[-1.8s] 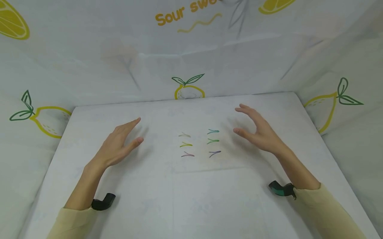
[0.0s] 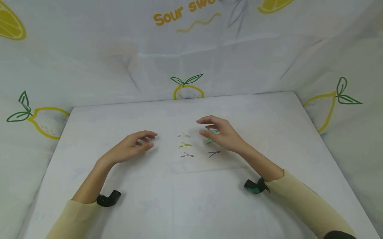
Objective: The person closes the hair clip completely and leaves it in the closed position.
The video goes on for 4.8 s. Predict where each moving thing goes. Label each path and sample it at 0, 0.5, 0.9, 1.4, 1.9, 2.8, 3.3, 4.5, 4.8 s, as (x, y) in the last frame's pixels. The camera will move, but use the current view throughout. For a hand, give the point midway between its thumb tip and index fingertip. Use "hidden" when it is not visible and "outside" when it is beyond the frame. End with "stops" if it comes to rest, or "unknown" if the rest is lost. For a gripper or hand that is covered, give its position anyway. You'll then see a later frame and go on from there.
left hand: (158, 141) (165, 142) (171, 141) (175, 138) (179, 136) (184, 135) (184, 136) (181, 134) (181, 132)
right hand: (203, 128) (197, 129) (194, 130) (191, 132) (188, 136) (190, 136) (191, 136) (190, 131) (189, 129)

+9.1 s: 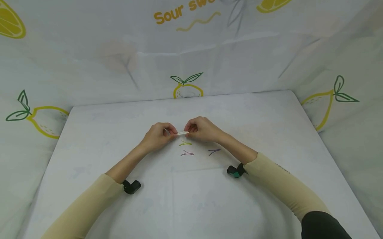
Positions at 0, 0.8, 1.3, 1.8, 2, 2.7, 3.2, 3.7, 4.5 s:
left hand: (180, 136) (182, 136) (182, 137) (182, 137) (182, 137) (182, 138) (182, 141) (184, 144) (184, 145)
right hand: (190, 135) (191, 136) (191, 136) (192, 136) (191, 136) (191, 135) (191, 139) (192, 144) (194, 145)

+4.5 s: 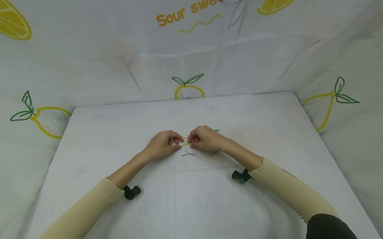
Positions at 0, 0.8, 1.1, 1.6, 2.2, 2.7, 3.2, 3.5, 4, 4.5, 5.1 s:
yellow hair clip: (186, 144) (186, 144) (185, 142) (183, 138) (181, 134) stops
left hand: (186, 145) (185, 146) (184, 145) (183, 140) (181, 136) stops
right hand: (195, 146) (195, 145) (194, 144) (193, 139) (191, 134) stops

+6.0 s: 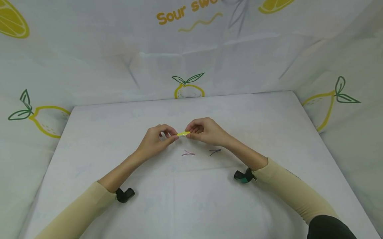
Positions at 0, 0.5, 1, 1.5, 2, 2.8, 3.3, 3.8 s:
yellow hair clip: (183, 133) (184, 136) (184, 139) (185, 142) (185, 143) stops
left hand: (181, 137) (182, 140) (182, 142) (182, 145) stops
right hand: (191, 136) (192, 138) (192, 141) (193, 144) stops

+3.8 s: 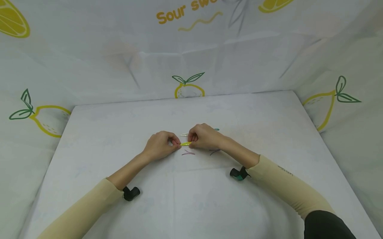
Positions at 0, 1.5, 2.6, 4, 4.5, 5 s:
pink hair clip: (189, 153) (189, 153) (189, 153) (187, 153) (186, 148) (184, 146)
left hand: (184, 146) (183, 147) (188, 153) (188, 155) (186, 151) (184, 148)
right hand: (194, 146) (194, 145) (192, 151) (196, 154) (194, 150) (193, 147)

